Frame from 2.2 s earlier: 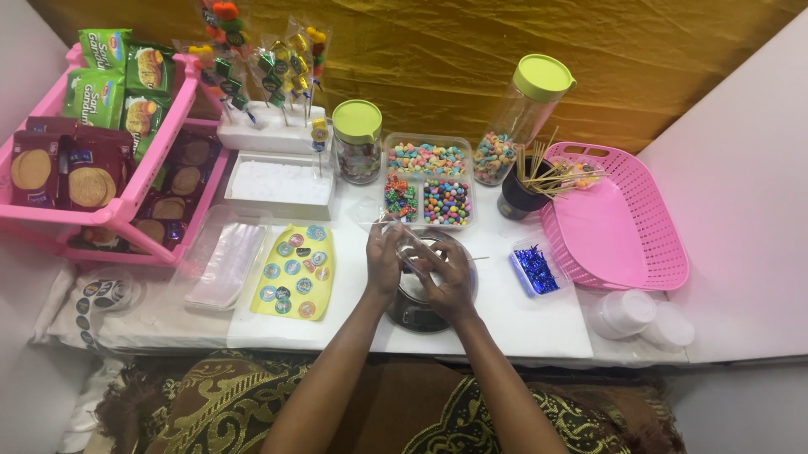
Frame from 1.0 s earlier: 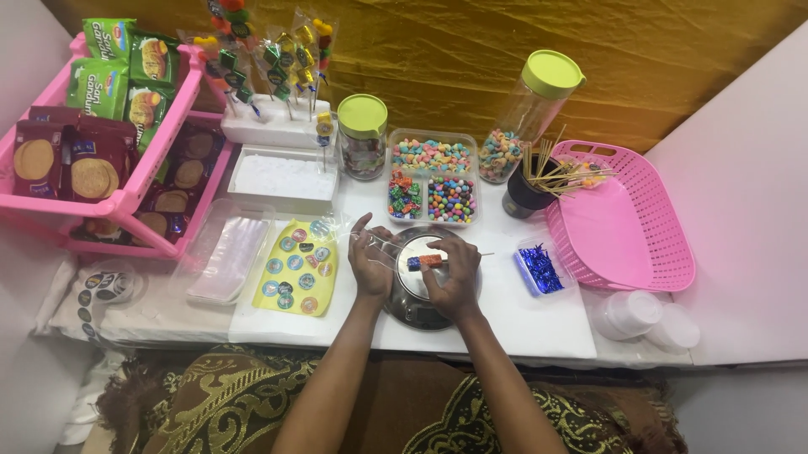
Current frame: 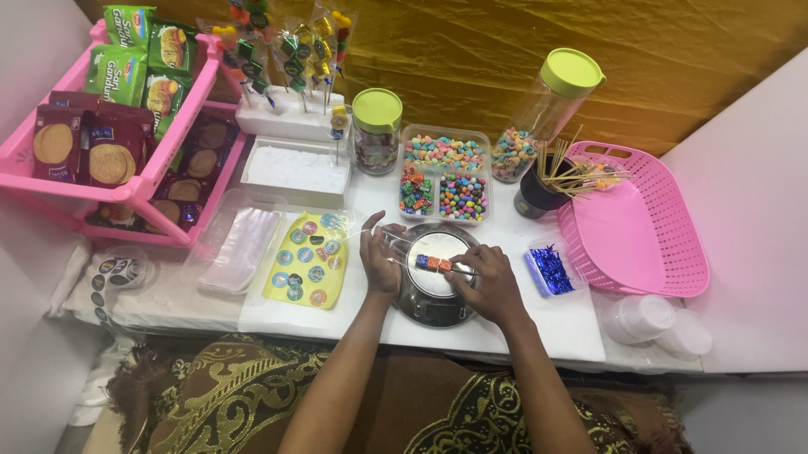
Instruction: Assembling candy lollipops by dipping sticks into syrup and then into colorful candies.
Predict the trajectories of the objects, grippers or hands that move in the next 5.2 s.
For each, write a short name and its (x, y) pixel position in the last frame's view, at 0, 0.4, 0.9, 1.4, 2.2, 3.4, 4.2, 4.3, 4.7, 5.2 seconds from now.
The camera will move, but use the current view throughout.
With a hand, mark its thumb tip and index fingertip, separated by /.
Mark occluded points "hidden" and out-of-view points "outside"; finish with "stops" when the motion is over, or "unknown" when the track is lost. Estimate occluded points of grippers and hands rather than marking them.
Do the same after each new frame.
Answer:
small clear plastic bag: (383, 242) (384, 240) (382, 236) (384, 232) (400, 233) (418, 236) (422, 230) (422, 229) (423, 229) (432, 238)
left hand: (375, 226)/(381, 212) (380, 226)/(386, 212) (387, 227)/(390, 211) (407, 232)/(401, 215) (425, 236)/(422, 231) (435, 249)/(425, 255) (436, 238)/(437, 260) (431, 233)/(436, 260) (435, 238)/(433, 252) (443, 254)/(438, 245)
right hand: (450, 275)/(451, 261) (435, 271)/(436, 255) (435, 267)/(439, 255) (431, 260)/(436, 247) (433, 260)/(438, 246) (442, 265)/(453, 237) (450, 267)/(456, 254) (450, 266)/(456, 256) (454, 269)/(452, 258) (448, 263)/(456, 257)

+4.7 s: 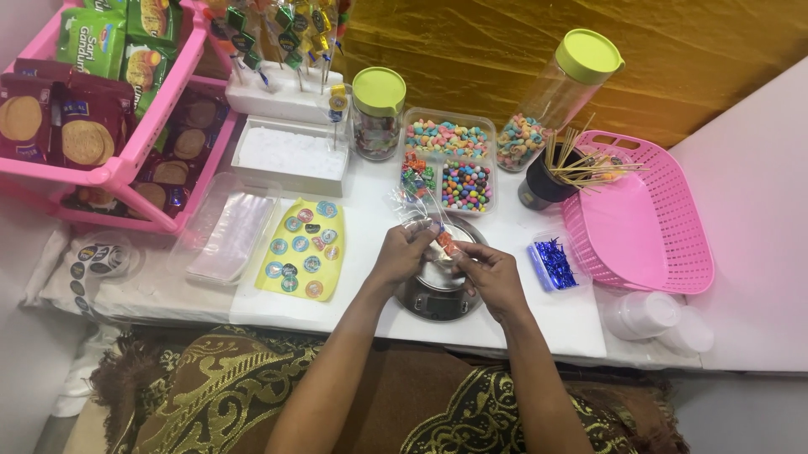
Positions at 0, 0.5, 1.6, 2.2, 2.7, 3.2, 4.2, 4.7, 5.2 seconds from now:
wooden skewer with blue and orange candies: (449, 247) (451, 247) (442, 238) (438, 233) (425, 228) (439, 222) (447, 221) (439, 220) (432, 218)
small clear plastic bag: (427, 218) (436, 228) (439, 235) (440, 238) (432, 235) (445, 233) (445, 221) (447, 228) (442, 230)
left hand: (440, 228)/(436, 243) (447, 246)/(442, 235) (451, 233)/(449, 248) (449, 231)/(447, 243) (431, 217)/(432, 233) (441, 221)/(440, 231) (458, 227)/(452, 235) (440, 216)/(438, 230) (434, 211)/(434, 229)
right hand: (458, 262)/(456, 250) (452, 256)/(460, 248) (448, 253)/(450, 249) (449, 253)/(460, 254) (466, 259)/(463, 253) (471, 240)/(455, 249) (441, 255)/(453, 243) (476, 259)/(482, 253) (479, 265)/(479, 259)

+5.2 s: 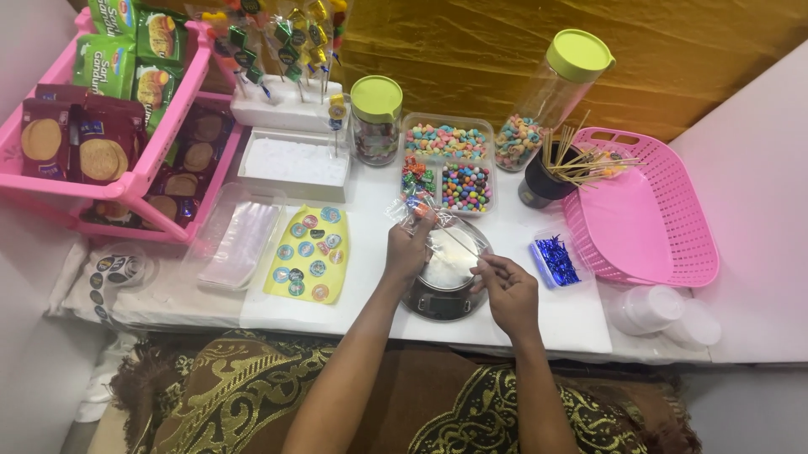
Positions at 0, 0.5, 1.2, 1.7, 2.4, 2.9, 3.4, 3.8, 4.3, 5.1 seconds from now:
wooden skewer with blue and orange candies: (432, 219) (432, 223) (433, 221) (436, 223) (442, 223) (446, 223) (457, 224) stops
left hand: (433, 212)/(434, 231) (434, 220)/(439, 222) (441, 213)/(441, 226) (453, 218)/(444, 234) (454, 221)/(448, 233) (455, 225)/(451, 227) (447, 230)/(452, 234) (460, 235)/(460, 239) (463, 233)/(459, 234) (458, 235)/(454, 233)
right hand: (480, 265)/(480, 259) (485, 263)/(484, 260) (485, 264)/(500, 248) (446, 243)/(449, 241) (455, 237)/(458, 230) (452, 243)/(463, 224) (460, 240)/(478, 230) (460, 235)/(471, 228) (456, 235)/(460, 236) (459, 240)/(464, 236)

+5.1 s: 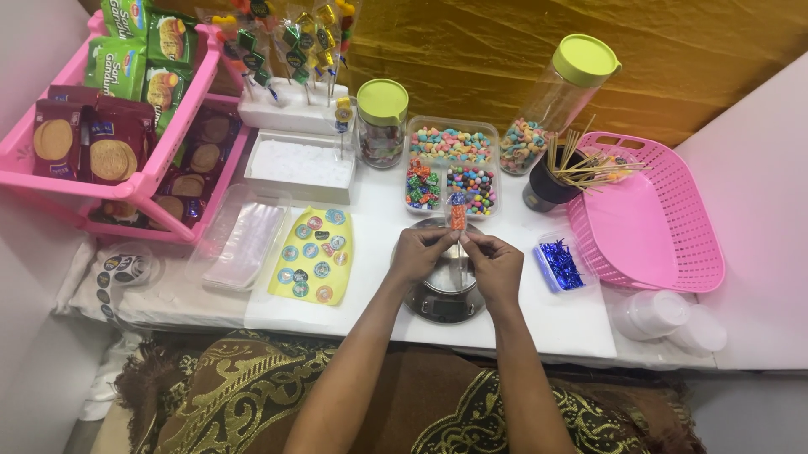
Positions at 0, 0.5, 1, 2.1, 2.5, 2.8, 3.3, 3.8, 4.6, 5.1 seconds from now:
wooden skewer with blue and orange candies: (458, 224) (456, 224) (438, 215) (416, 220) (398, 217) (413, 219) (421, 219) (431, 218) stops
small clear plastic bag: (458, 232) (456, 230) (444, 228) (422, 229) (409, 227) (420, 228) (427, 228) (436, 227) stops
left hand: (460, 236)/(456, 233) (459, 237)/(455, 236) (447, 223)/(444, 227) (422, 226)/(426, 234) (404, 221)/(409, 221) (421, 224)/(428, 236) (434, 225)/(437, 238) (445, 224)/(446, 224) (441, 222)/(446, 227) (441, 223)/(445, 241)
right hand: (461, 240)/(466, 237) (459, 243)/(459, 233) (472, 257)/(463, 230) (440, 257)/(436, 261) (439, 256)/(432, 254) (440, 253)/(436, 251) (440, 252)/(440, 241) (451, 253)/(450, 248) (445, 250)/(445, 251) (442, 253)/(441, 246)

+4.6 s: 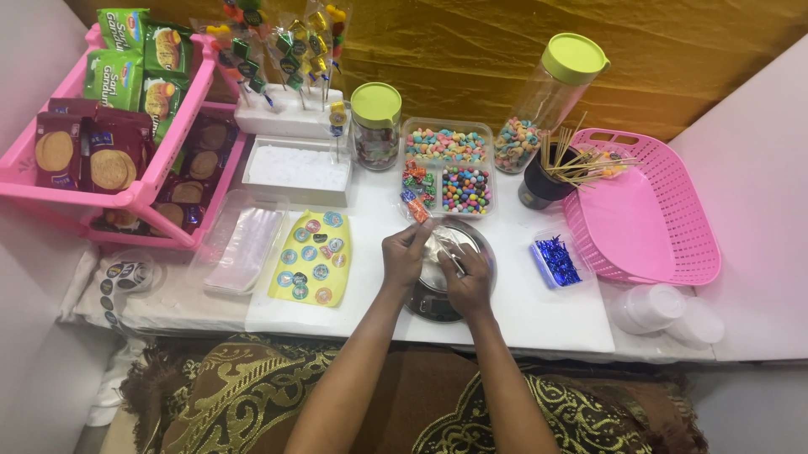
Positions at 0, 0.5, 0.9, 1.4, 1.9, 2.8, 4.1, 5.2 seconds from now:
wooden skewer with blue and orange candies: (423, 218) (423, 219) (420, 217) (422, 218) (423, 218) (411, 217) (421, 220) (444, 235)
small clear plastic bag: (429, 227) (429, 228) (426, 226) (428, 227) (430, 227) (421, 226) (429, 229) (444, 242)
left hand: (434, 223)/(439, 228) (433, 224)/(438, 242) (428, 223)/(430, 245) (433, 222)/(436, 240) (433, 223)/(438, 236) (420, 216)/(426, 233) (430, 226)/(433, 235) (448, 252)/(446, 255)
right hand: (438, 251)/(439, 251) (436, 254)/(435, 247) (440, 256)/(436, 244) (441, 255)/(439, 237) (437, 252)/(434, 245) (442, 259)/(439, 249) (430, 256)/(447, 238) (448, 236)/(443, 232)

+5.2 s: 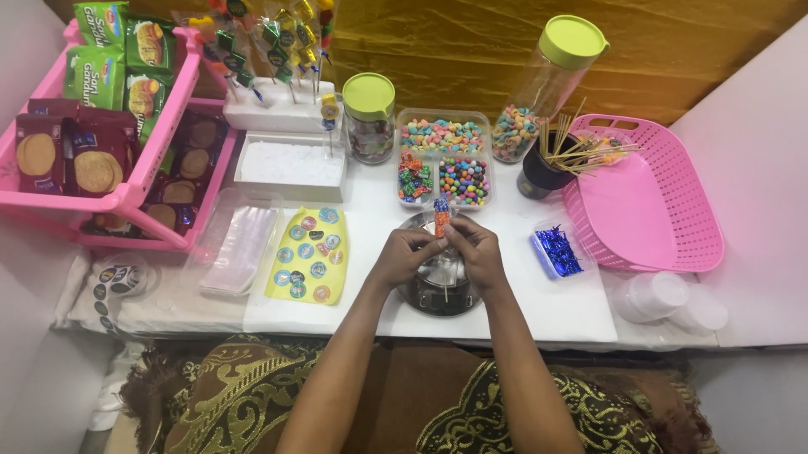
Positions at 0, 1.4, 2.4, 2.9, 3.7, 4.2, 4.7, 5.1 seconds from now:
wooden skewer with blue and orange candies: (442, 228) (425, 216) (432, 221) (433, 223) (440, 219) (435, 221) (432, 222) (427, 217)
small clear plastic bag: (442, 236) (428, 225) (432, 225) (433, 226) (440, 221) (435, 223) (432, 223) (427, 218)
left hand: (445, 245)/(444, 248) (434, 226)/(434, 228) (438, 232)/(438, 233) (438, 234)/(441, 237) (442, 231)/(438, 226) (443, 233)/(439, 228) (441, 232)/(441, 235) (434, 225)/(433, 228)
right hand: (446, 230)/(441, 226) (436, 237)/(439, 227) (427, 244)/(440, 231) (429, 240)/(440, 236) (443, 235)/(444, 232) (440, 238)/(440, 234) (436, 241)/(437, 236) (426, 243)/(432, 229)

